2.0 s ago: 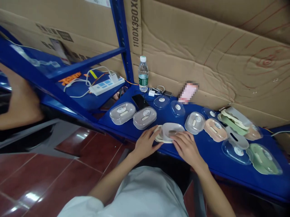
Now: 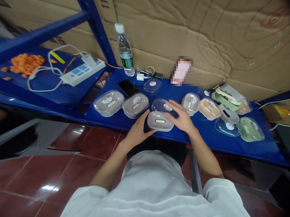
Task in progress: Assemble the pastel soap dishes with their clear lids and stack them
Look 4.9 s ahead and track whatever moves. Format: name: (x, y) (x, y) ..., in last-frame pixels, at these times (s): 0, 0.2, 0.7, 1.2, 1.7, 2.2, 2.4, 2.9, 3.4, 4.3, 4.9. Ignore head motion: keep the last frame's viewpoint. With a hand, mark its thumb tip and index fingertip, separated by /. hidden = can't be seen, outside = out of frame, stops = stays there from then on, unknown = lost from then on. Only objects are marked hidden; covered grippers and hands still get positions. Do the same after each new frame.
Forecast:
grey slotted soap dish shell: (160, 121) (159, 120) (160, 123) (169, 101) (174, 97) stops
clear lid with sticker: (164, 107) (160, 118) (160, 121) (169, 100) (174, 96) stops
clear lid with sticker: (153, 85) (153, 85) (153, 85) (155, 85) (155, 86) (158, 86) (157, 83) (163, 112) (162, 116) (161, 109) (160, 107)
grey slotted soap dish shell: (232, 92) (232, 92) (232, 92) (232, 92) (232, 92) (232, 92) (236, 87) (179, 127) (200, 124) (200, 124) (175, 126)
cream soap dish tray: (227, 96) (227, 96) (227, 96) (227, 96) (227, 96) (227, 96) (227, 96) (227, 96) (222, 93) (170, 127) (160, 126)
left hand: (155, 130)/(149, 111) (155, 129)/(150, 110) (155, 130)/(153, 114) (159, 93)/(159, 88) (155, 88)/(148, 83) (159, 93)/(151, 84) (156, 90)/(151, 80) (162, 123)/(156, 108) (157, 126)/(156, 114) (157, 117)/(159, 112) (160, 116)/(161, 111)
right hand: (164, 115)/(164, 103) (161, 128)/(159, 114) (162, 132)/(160, 117) (174, 110)/(174, 101) (224, 101)/(225, 98) (229, 97)/(235, 93) (235, 94)/(236, 92) (186, 136)/(183, 131) (218, 100)/(218, 96) (182, 139)/(179, 131) (182, 140)/(177, 133)

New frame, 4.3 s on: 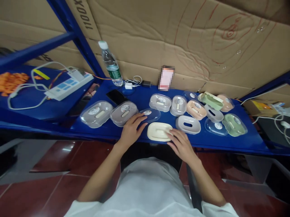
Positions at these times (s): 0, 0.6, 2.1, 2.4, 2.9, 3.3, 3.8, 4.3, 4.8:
clear lid with sticker: (149, 115) (148, 113) (158, 123) (157, 123) (157, 123) (156, 125) (150, 109) (142, 96) (144, 92)
grey slotted soap dish shell: (188, 125) (165, 130) (159, 125) (159, 125) (158, 126) (155, 126) (149, 111) (142, 98) (144, 94)
cream soap dish tray: (159, 131) (150, 132) hidden hidden hidden hidden hidden hidden hidden
left hand: (145, 123)/(147, 118) (149, 121)/(149, 116) (156, 133)/(159, 125) (156, 133)/(158, 126) (155, 133)/(158, 128) (152, 137)/(159, 129) (152, 120)/(153, 112) (156, 112)/(150, 102) (129, 117)/(127, 106)
right hand: (172, 142)/(168, 134) (171, 142)/(165, 136) (167, 133)/(169, 122) (168, 133)/(169, 123) (167, 133)/(167, 125) (166, 132)/(164, 124) (167, 132)/(164, 126) (167, 133)/(164, 128) (166, 121)/(164, 118)

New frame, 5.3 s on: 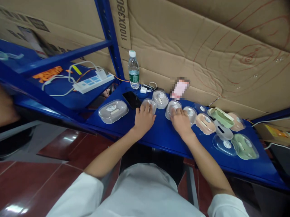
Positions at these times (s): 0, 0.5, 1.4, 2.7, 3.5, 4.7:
grey slotted soap dish shell: (173, 110) (160, 118) (132, 121) (131, 118) stops
clear lid with sticker: (173, 108) (160, 116) (132, 119) (131, 117) stops
clear lid with sticker: (160, 98) (160, 98) (160, 98) (157, 114) (163, 110) (167, 102)
grey slotted soap dish shell: (160, 100) (160, 100) (160, 100) (157, 115) (162, 112) (167, 104)
grey soap dish with clear lid: (149, 107) (151, 101) stops
grey soap dish with clear lid: (190, 115) (190, 115) (187, 116) (187, 109) (189, 106) (189, 106)
pink soap dish with clear lid: (205, 124) (205, 124) (205, 124) (205, 124) (186, 131) (157, 119)
left hand: (155, 115)/(153, 104) (154, 114)/(154, 106) (127, 130)/(130, 120) (156, 135)/(161, 128) (164, 126)/(167, 118) (158, 131)/(163, 121)
right hand: (171, 115)/(172, 108) (161, 127)/(159, 119) (181, 122)/(185, 115) (189, 121)/(190, 111) (188, 141)/(186, 133) (207, 140)/(214, 133)

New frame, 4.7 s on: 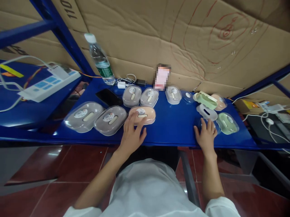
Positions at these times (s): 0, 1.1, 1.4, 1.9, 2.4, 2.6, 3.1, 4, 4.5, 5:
grey slotted soap dish shell: (207, 112) (207, 112) (207, 112) (189, 134) (150, 130) (155, 128) (156, 130) (154, 129) (157, 129) (159, 130)
clear lid with sticker: (210, 126) (165, 121) (165, 119) (166, 114) (166, 114) (166, 114) (166, 114) (164, 108) (159, 126) (159, 128)
cream soap dish tray: (206, 96) (206, 96) (206, 96) (205, 97) (172, 131) (168, 135) hidden hidden hidden hidden
green slotted soap dish shell: (205, 101) (203, 107) (204, 117) stops
left hand: (145, 129)/(147, 117) (166, 133)/(168, 122) (166, 132)/(168, 121) (185, 139)/(188, 139) (144, 143)/(149, 138) (153, 139)/(156, 134) (149, 141)/(156, 136) (148, 140)/(149, 137) (149, 136)/(149, 121) (152, 137)/(156, 128)
right hand: (195, 126)/(200, 118) (201, 113)/(202, 108) (203, 124)/(201, 120) (202, 97)/(205, 100) (176, 145)/(170, 140) (172, 139)/(170, 129) (168, 136)/(164, 127) (164, 119)/(162, 107) (171, 138)/(166, 126) (164, 142)/(159, 133)

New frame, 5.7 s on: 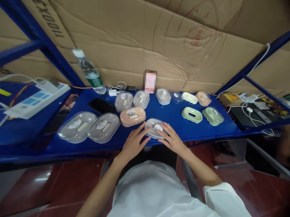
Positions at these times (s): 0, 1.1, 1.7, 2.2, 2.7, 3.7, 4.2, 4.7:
grey slotted soap dish shell: (155, 129) (174, 110) stops
clear lid with sticker: (156, 127) (174, 108) stops
green slotted soap dish shell: (192, 115) (192, 115) (192, 115) (192, 115) (192, 115) (192, 115) (186, 128) (183, 128)
cream soap dish tray: (189, 98) (189, 98) (189, 98) (189, 98) (196, 95) (159, 128) (159, 128) (156, 135)
clear lid with sticker: (176, 96) (174, 95) (170, 109) (165, 125) (154, 135) (151, 126) (133, 135) (131, 135)
left hand: (149, 138)/(151, 128) (150, 135)/(152, 129) (150, 135)/(153, 129) (158, 145)/(163, 138) (148, 145)/(152, 138) (154, 134)/(154, 131) (132, 147)/(133, 144) (129, 146)/(132, 138)
right hand: (160, 141)/(157, 131) (168, 97)/(172, 91) (190, 122)/(202, 111) (191, 102)/(189, 98) (195, 104)/(195, 101) (184, 128)/(187, 117) (193, 139)/(193, 133) (156, 144)/(149, 140)

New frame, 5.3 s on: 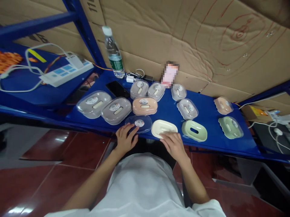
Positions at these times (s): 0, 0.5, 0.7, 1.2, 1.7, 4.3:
grey slotted soap dish shell: (116, 111) (116, 111) (116, 111) (116, 111) (116, 111) (124, 113)
clear lid with sticker: (116, 109) (116, 109) (116, 109) (116, 109) (116, 109) (123, 112)
green slotted soap dish shell: (194, 131) (198, 132) (177, 123) (161, 123) (162, 121) (183, 122)
cream soap dish tray: (164, 130) (163, 124) (163, 124) hidden hidden hidden
clear lid with sticker: (139, 124) (139, 125) (139, 124) (162, 121) (163, 119) (184, 121)
left hand: (135, 134)/(138, 128) (136, 134)/(139, 128) (134, 133)/(137, 127) (152, 131)/(156, 124) (158, 128)/(163, 123) (123, 117)/(118, 108)
right hand: (161, 141)/(157, 135) (196, 141)/(197, 136) (177, 134)/(176, 129) (167, 132)/(167, 128) (167, 131)/(170, 118) (191, 89)/(189, 89)

